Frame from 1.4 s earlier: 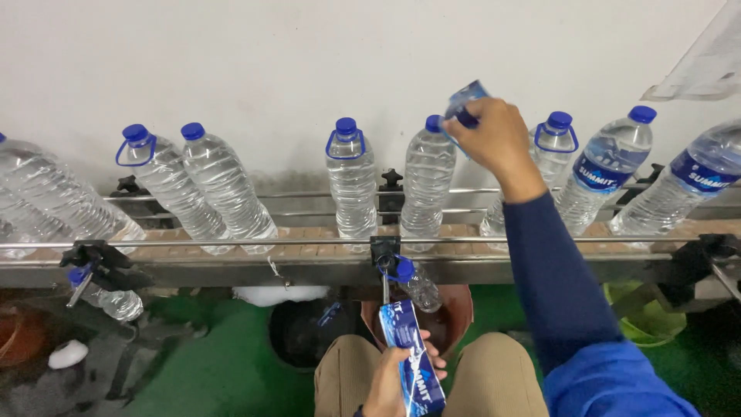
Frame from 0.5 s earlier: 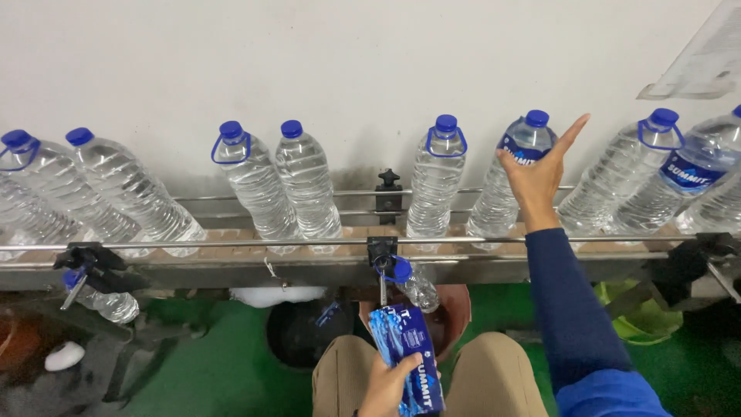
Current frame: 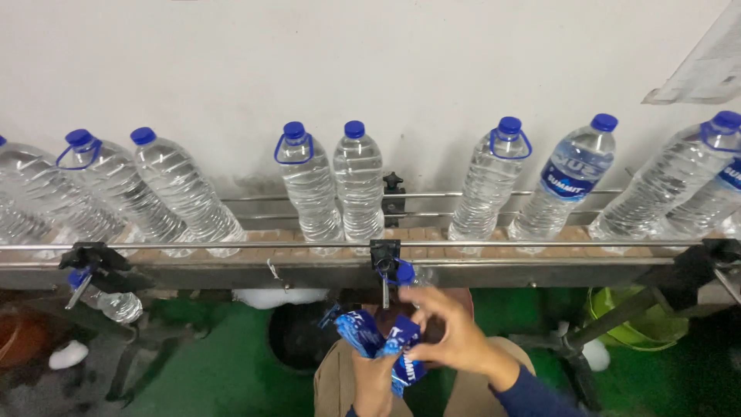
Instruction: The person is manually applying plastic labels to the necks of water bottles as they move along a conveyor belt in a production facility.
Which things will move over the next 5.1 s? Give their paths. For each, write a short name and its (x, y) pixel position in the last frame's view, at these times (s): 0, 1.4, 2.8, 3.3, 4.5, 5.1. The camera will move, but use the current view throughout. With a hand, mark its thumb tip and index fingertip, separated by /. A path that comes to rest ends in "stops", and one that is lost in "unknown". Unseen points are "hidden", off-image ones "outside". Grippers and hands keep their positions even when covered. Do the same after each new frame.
stack of blue Summit labels: (376, 345) (397, 354) (396, 360) (355, 343) (400, 362) (349, 337)
blue Summit sleeve label: (402, 339) (618, 193) (618, 193) (618, 193) hidden hidden
blue Summit sleeve label: hidden hidden (447, 184) (688, 183) stops
blue Summit sleeve label: hidden hidden hidden (362, 308) (476, 165) (539, 177)
left hand: (407, 336)/(386, 316) (410, 345)/(399, 337) (408, 350)/(404, 344) (371, 337)/(371, 328) (405, 349)/(402, 343) (377, 330)/(363, 321)
right hand: (406, 355)/(401, 294) (451, 217)/(540, 179) (424, 200)/(496, 161) (410, 302)/(397, 302) (455, 168)/(540, 131) (391, 344)/(388, 335)

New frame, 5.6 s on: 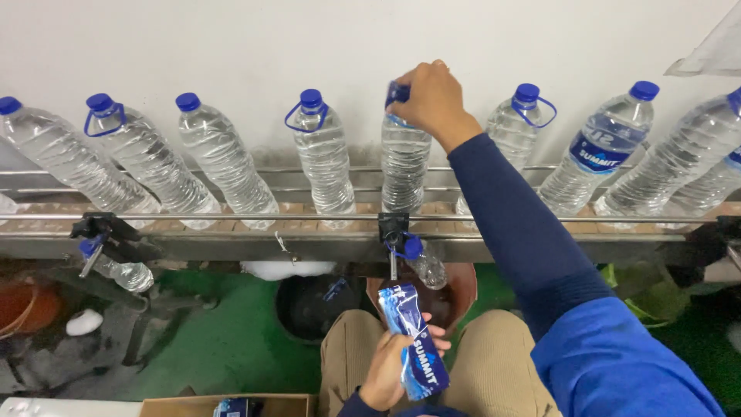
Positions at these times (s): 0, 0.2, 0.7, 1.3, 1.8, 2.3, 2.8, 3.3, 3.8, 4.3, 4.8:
stack of blue Summit labels: (413, 342) (414, 344) (394, 321) (381, 321) (399, 331) (377, 322) (375, 325) (402, 340) (399, 336) (328, 320) (373, 341)
blue Summit sleeve label: (398, 100) (418, 107) (538, 144) (538, 144) (538, 144) (538, 144) (538, 144) hidden hidden hidden hidden
blue Summit sleeve label: hidden hidden hidden hidden (357, 112) (592, 139) stops
blue Summit sleeve label: hidden hidden hidden hidden hidden hidden (379, 220) (378, 106) (433, 153) outside outside
blue Summit sleeve label: hidden hidden hidden hidden hidden hidden hidden hidden hidden (373, 317) (317, 99)
left hand: (418, 333)/(431, 318) (417, 332)/(425, 323) (405, 313)/(395, 308) (379, 312)/(393, 298) (401, 322)/(395, 315) (391, 312)/(374, 300) (365, 307)/(385, 302) (407, 331)/(401, 324) (409, 326)/(390, 317) (358, 323)/(348, 311) (369, 332)/(384, 316)
right hand: (389, 108)/(394, 85) (405, 116)/(443, 64) (429, 189)/(504, 149) (378, 166)/(387, 178) (376, 136)/(415, 67) (415, 196)/(490, 143) (371, 204)/(372, 211) (362, 105)/(383, 62) (407, 167)/(479, 124) (401, 316)/(392, 315) (314, 122)/(322, 117)

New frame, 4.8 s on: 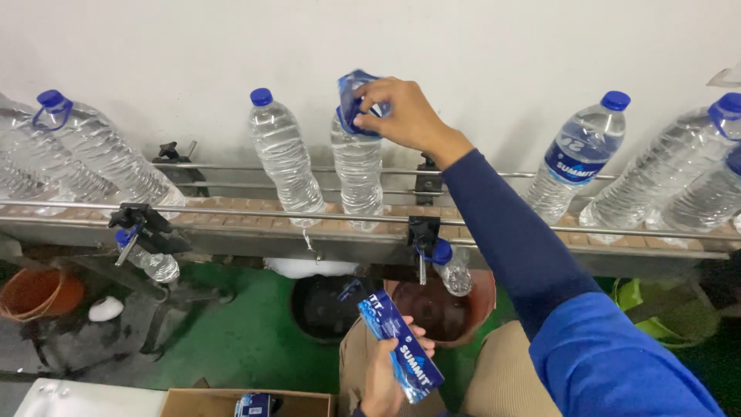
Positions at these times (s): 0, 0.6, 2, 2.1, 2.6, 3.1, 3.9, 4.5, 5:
stack of blue Summit labels: (401, 345) (420, 344) (440, 342) (451, 349) (437, 350) (360, 320) (420, 351) (402, 330) (402, 337)
blue Summit sleeve label: (360, 101) (416, 128) (556, 169) (556, 169) (556, 169) (556, 169) hidden hidden hidden
blue Summit sleeve label: hidden hidden (557, 91) (528, 95) (558, 147) (667, 157) (667, 157) (667, 157) hidden
blue Summit sleeve label: hidden hidden hidden hidden hidden (419, 325) (397, 116) (460, 154) (460, 154)
left hand: (397, 336)/(411, 321) (424, 331)/(417, 326) (439, 330)/(452, 318) (451, 339)/(461, 325) (450, 337)/(443, 329) (389, 314)/(374, 312) (421, 339)/(406, 340) (412, 320)/(395, 311) (395, 324)/(411, 311)
right hand: (354, 123)/(363, 119) (402, 144)/(449, 68) (513, 110)/(522, 105) (501, 104)/(513, 88) (520, 152)/(619, 114) (414, 326)/(413, 318) (378, 123)/(412, 67) (422, 223)/(481, 168) (385, 209)/(383, 214)

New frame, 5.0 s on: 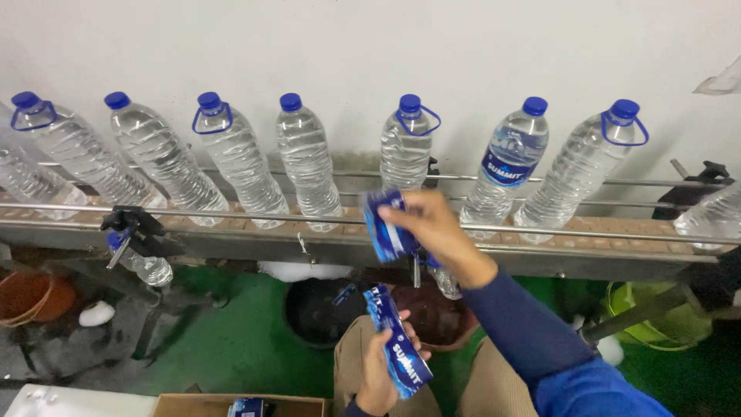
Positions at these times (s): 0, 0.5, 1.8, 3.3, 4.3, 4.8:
stack of blue Summit labels: (397, 341) (405, 360) (396, 343) (387, 327) (424, 351) (372, 324)
blue Summit sleeve label: (390, 226) (327, 116) outside stops
blue Summit sleeve label: hidden hidden (378, 170) outside stops
blue Summit sleeve label: hidden hidden hidden (462, 253) (513, 154) (692, 158)
left hand: (390, 328)/(406, 315) (418, 350)/(415, 341) (396, 335)/(407, 319) (406, 320)/(405, 315) (437, 339)/(433, 342) (396, 318)/(395, 315)
right hand: (380, 212)/(378, 217) (315, 133)/(331, 73) (369, 165)/(369, 169) (433, 255)/(426, 258) (472, 174)/(534, 119) (430, 336)/(437, 333)

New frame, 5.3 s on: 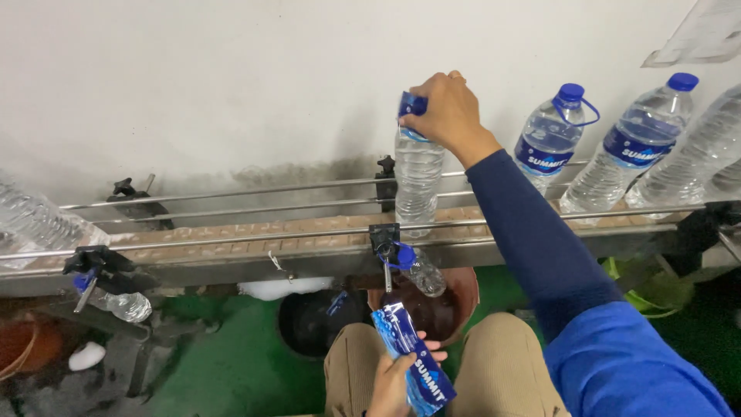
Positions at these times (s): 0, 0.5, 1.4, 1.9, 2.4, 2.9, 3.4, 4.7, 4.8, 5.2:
stack of blue Summit labels: (412, 358) (410, 359) (398, 356) (401, 364) (397, 364) (401, 364) (402, 361) (401, 360) (402, 361) (355, 332)
blue Summit sleeve label: (413, 116) (465, 123) (660, 129) (660, 129) (660, 129) (660, 129) hidden hidden hidden hidden
blue Summit sleeve label: hidden hidden hidden (440, 335) (445, 344) (445, 341) (454, 309) (441, 153) (456, 152) (473, 152)
left hand: (416, 350)/(424, 335) (416, 345)/(415, 340) (407, 345)/(402, 345) (406, 356)/(416, 367) (402, 358)/(407, 355) (410, 367)/(412, 355) (418, 360)/(414, 364) (412, 364)/(404, 356) (411, 360)/(397, 359) (382, 330)/(371, 323)
right hand: (400, 122)/(406, 99) (449, 125)/(508, 75) (431, 305)/(435, 254) (440, 325)/(435, 328) (431, 349)/(431, 352) (433, 348)/(431, 349) (440, 316)/(439, 315) (418, 174)/(491, 123) (431, 176)/(503, 128) (393, 341)/(408, 339)

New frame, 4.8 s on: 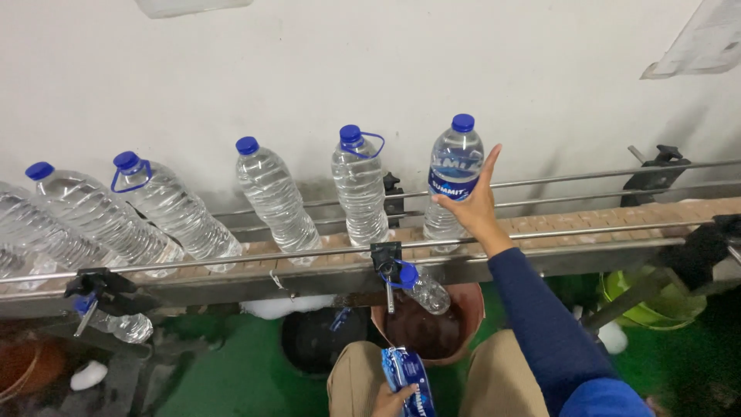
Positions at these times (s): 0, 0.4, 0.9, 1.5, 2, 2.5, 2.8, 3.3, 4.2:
stack of blue Summit labels: (408, 381) (359, 355) (402, 388) (407, 384) (411, 385) (417, 383) (413, 377) (369, 340) (427, 374)
blue Summit sleeve label: (454, 178) (470, 186) (470, 186) (470, 186) (470, 186) (470, 186) (470, 186) hidden hidden
blue Summit sleeve label: hidden (394, 360) (345, 139) (424, 111) (481, 145) (524, 144) (545, 161) (601, 165) (601, 165)
blue Summit sleeve label: hidden hidden hidden hidden hidden hidden hidden (416, 347) (501, 163)
left hand: (417, 381)/(403, 380) (386, 352)/(375, 344) (399, 379)/(413, 365) (411, 371)/(415, 368) (416, 374)/(420, 373) (422, 374)/(425, 374) (420, 363)/(414, 360) (397, 333)/(396, 329) (431, 361)/(428, 354)
right hand: (431, 195)/(502, 146) (398, 364)/(413, 362) (350, 129)/(366, 144) (420, 102)/(430, 111) (475, 136)/(518, 90) (502, 149)/(590, 104) (517, 170)/(612, 127) (437, 355)/(440, 356) (475, 171)/(558, 127)

